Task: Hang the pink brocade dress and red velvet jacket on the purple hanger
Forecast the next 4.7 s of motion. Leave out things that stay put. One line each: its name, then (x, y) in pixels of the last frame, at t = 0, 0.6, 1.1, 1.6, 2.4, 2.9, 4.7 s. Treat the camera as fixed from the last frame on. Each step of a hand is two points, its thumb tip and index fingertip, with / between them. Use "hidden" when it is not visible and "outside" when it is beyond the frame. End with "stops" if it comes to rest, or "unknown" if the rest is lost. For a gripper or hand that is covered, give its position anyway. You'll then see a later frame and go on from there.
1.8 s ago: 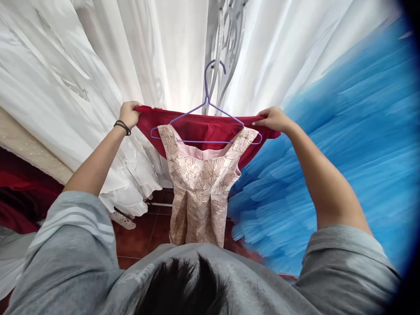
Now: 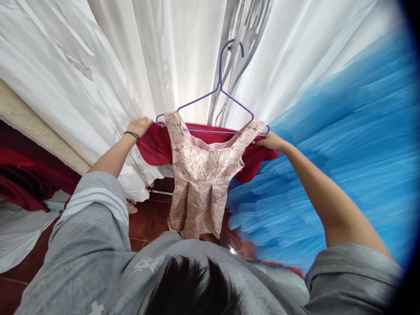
red velvet jacket: (207, 137) (213, 125) (222, 112) (217, 137) (215, 139) (220, 144) (210, 138)
left hand: (147, 123)/(150, 124) (147, 94)/(146, 99) (130, 69)/(127, 97) (200, 145)/(202, 146) (206, 140)/(210, 131) (214, 110)/(211, 111) (184, 94)/(183, 101)
right hand: (252, 143)/(252, 141) (275, 120)/(272, 112) (315, 102)/(329, 76) (221, 154)/(233, 135) (231, 155)/(232, 154) (200, 136)/(205, 128) (243, 88)/(244, 100)

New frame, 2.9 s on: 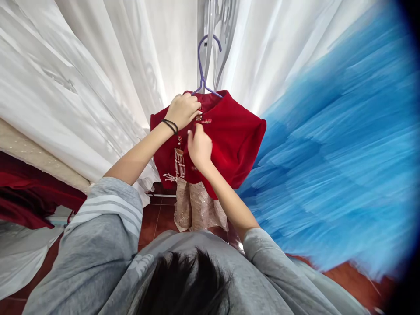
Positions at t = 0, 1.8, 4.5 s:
red velvet jacket: (211, 142) (201, 136) hidden
left hand: (200, 108)/(198, 110) (169, 95)/(169, 102) unknown
right hand: (189, 136)/(193, 128) (227, 82)/(230, 94) unknown

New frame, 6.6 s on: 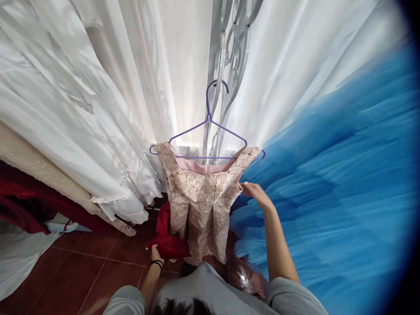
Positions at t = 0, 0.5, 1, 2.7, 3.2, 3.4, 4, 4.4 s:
pink brocade dress: (200, 199) (207, 203) (206, 210) (200, 248) (200, 248) (204, 232) (203, 223) (188, 211)
right hand: (241, 178)/(240, 180) (251, 145)/(250, 141) (272, 153)/(265, 159) unknown

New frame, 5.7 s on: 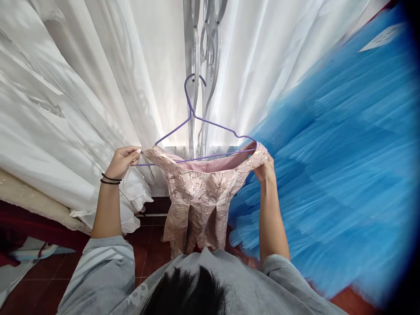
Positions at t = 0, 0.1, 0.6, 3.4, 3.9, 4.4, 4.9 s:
pink brocade dress: (200, 199) (203, 197) (202, 194) (191, 194) stops
red velvet jacket: hidden hidden hidden (191, 240) (186, 235) (175, 250) (146, 253)
left hand: (142, 150)/(141, 154) (138, 149)/(137, 151) (141, 149)/(138, 154) (185, 242)/(185, 241) (162, 212)/(159, 216) (157, 200)/(161, 210) (158, 231)/(160, 240)
right hand: (255, 150)/(255, 144) (258, 141)/(258, 136) (241, 137)/(243, 139) (196, 228)/(192, 225) (216, 206)/(212, 204) (203, 192)/(199, 185) (169, 231)/(165, 215)

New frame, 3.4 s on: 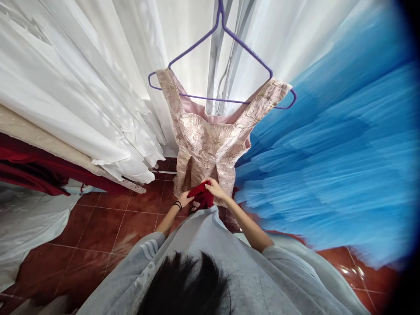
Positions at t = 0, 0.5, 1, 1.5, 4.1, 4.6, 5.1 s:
red velvet jacket: (201, 196) (200, 182) (190, 184) (170, 190) hidden hidden (207, 119)
left hand: (195, 197)/(195, 196) (175, 169)/(171, 173) (169, 156)/(173, 166) (171, 184)/(173, 193) unknown
right hand: (207, 187)/(203, 184) (231, 168)/(226, 166) (219, 153)/(215, 145) (181, 186)/(178, 172) unknown

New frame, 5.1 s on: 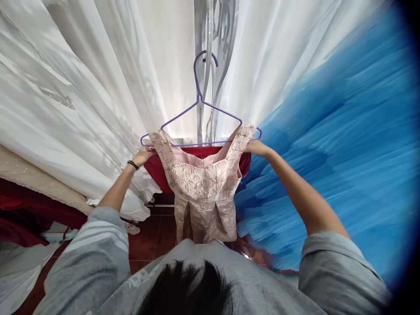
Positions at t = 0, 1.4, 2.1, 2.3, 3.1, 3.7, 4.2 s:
red velvet jacket: (199, 155) (209, 156) (207, 155) (208, 152) (208, 151) (210, 158) (207, 158)
right hand: (230, 145)/(231, 142) (217, 150)/(218, 135) (217, 158)/(214, 145) (217, 150)/(209, 144) (224, 152)/(224, 157) (201, 138)/(200, 138) (206, 140)/(199, 127)

